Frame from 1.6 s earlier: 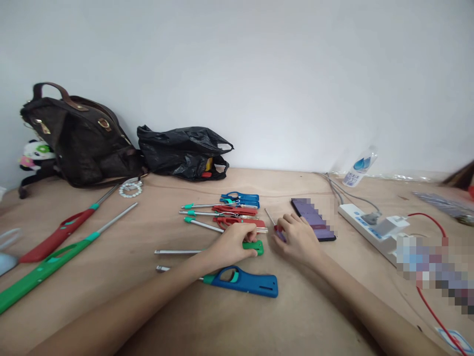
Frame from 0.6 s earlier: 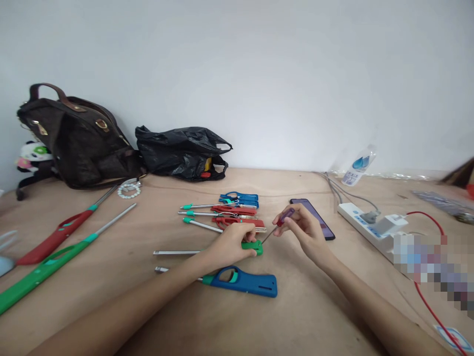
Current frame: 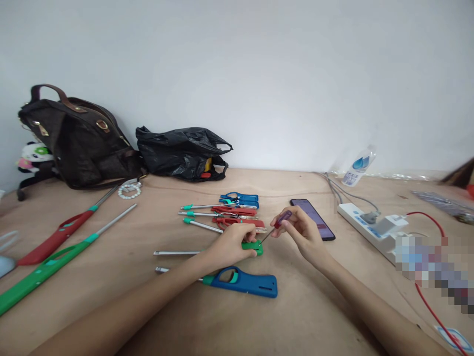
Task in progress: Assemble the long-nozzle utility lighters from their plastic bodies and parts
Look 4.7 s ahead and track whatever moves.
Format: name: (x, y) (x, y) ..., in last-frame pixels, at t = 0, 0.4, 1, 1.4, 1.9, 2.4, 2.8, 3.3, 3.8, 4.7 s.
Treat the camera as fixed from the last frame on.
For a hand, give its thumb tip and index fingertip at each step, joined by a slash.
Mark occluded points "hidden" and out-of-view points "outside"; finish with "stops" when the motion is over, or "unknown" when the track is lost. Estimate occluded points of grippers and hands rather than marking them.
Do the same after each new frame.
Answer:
small red-handled screwdriver: (276, 225) (276, 225) (269, 225) (264, 229) (271, 225) (269, 227) (268, 228) (268, 229) (267, 226) (264, 232)
right hand: (284, 221)/(281, 220) (283, 222)/(280, 221) (266, 213)/(268, 218) (261, 222)/(268, 223) (270, 223)/(267, 222) (268, 220)/(277, 224) (269, 221)/(278, 227) (264, 222)/(273, 225) (264, 224)/(263, 221) (262, 230)/(254, 226)

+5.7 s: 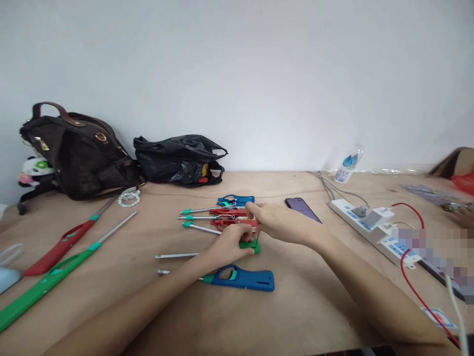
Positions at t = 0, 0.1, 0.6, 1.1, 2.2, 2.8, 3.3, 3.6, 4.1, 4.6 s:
small red-handled screwdriver: (258, 229) (258, 230) (257, 230) (259, 230) (258, 235) (260, 224) (257, 235) (261, 227) (256, 238) (272, 195)
right hand: (259, 225)/(252, 222) (257, 220)/(252, 216) (254, 221)/(255, 218) (258, 223)/(259, 221) (256, 226)/(262, 228) (259, 229)/(261, 228) (254, 223)/(262, 227) (261, 229)/(256, 224) (254, 227)/(256, 226) (276, 194)/(276, 194)

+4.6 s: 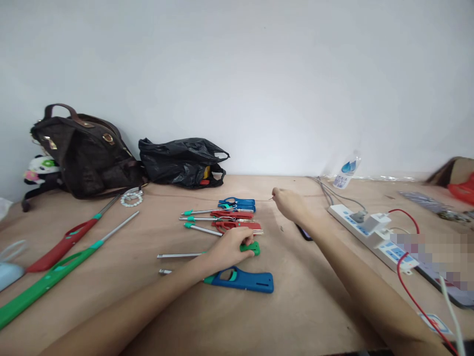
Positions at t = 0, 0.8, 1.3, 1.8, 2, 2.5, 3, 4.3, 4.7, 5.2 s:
small red-handled screwdriver: (273, 198) (269, 214) stops
left hand: (252, 255)/(246, 248) (216, 235)/(218, 234) (218, 232)/(220, 230) (220, 231)/(225, 232) (220, 229)/(230, 223) (221, 230)/(227, 225) (225, 243)/(227, 244) (222, 228)/(230, 231) (222, 227)/(228, 230) (219, 224)/(225, 229)
right hand: (276, 197)/(276, 197) (256, 238)/(252, 226) (252, 232)/(249, 227) (255, 226)/(251, 226) (253, 229)/(250, 222) (250, 236)/(249, 232) (258, 240)/(255, 238) (258, 229)/(251, 229) (251, 242)/(253, 238) (247, 245)/(248, 240)

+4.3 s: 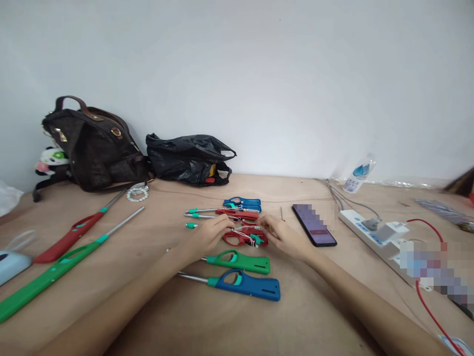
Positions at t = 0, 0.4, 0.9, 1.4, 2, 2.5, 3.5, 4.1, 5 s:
left hand: (228, 228)/(236, 231) (227, 227)/(234, 230) (225, 224)/(231, 229) (223, 226)/(227, 230) (221, 231)/(223, 233) (221, 232)/(224, 236) (217, 236)/(226, 239) (212, 236)/(226, 239) (219, 234)/(234, 235)
right hand: (265, 231)/(258, 230) (256, 244)/(258, 239) (253, 248)/(254, 242) (254, 234)/(244, 229) (254, 235)/(250, 236) (253, 237)/(249, 240) (257, 236)/(254, 241) (257, 235)/(254, 241) (253, 242)/(244, 238)

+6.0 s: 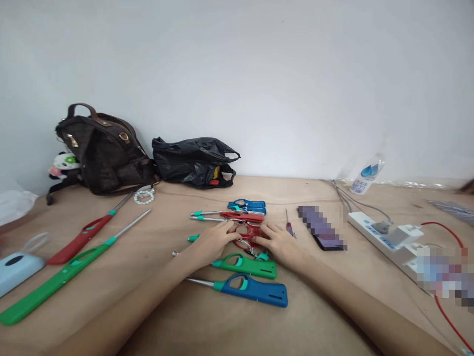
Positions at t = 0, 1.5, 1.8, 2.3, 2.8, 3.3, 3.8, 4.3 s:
left hand: (225, 238)/(240, 239) (227, 239)/(245, 236) (222, 238)/(243, 235) (220, 239)/(230, 243) (225, 238)/(232, 243) (226, 239)/(231, 244) (228, 238)/(234, 242) (229, 236)/(234, 240)
right hand: (261, 243)/(252, 240) (264, 239)/(247, 235) (263, 240)/(251, 236) (262, 241)/(251, 237) (263, 242)/(251, 241) (270, 241)/(264, 241) (254, 254)/(253, 253) (256, 245)/(254, 247)

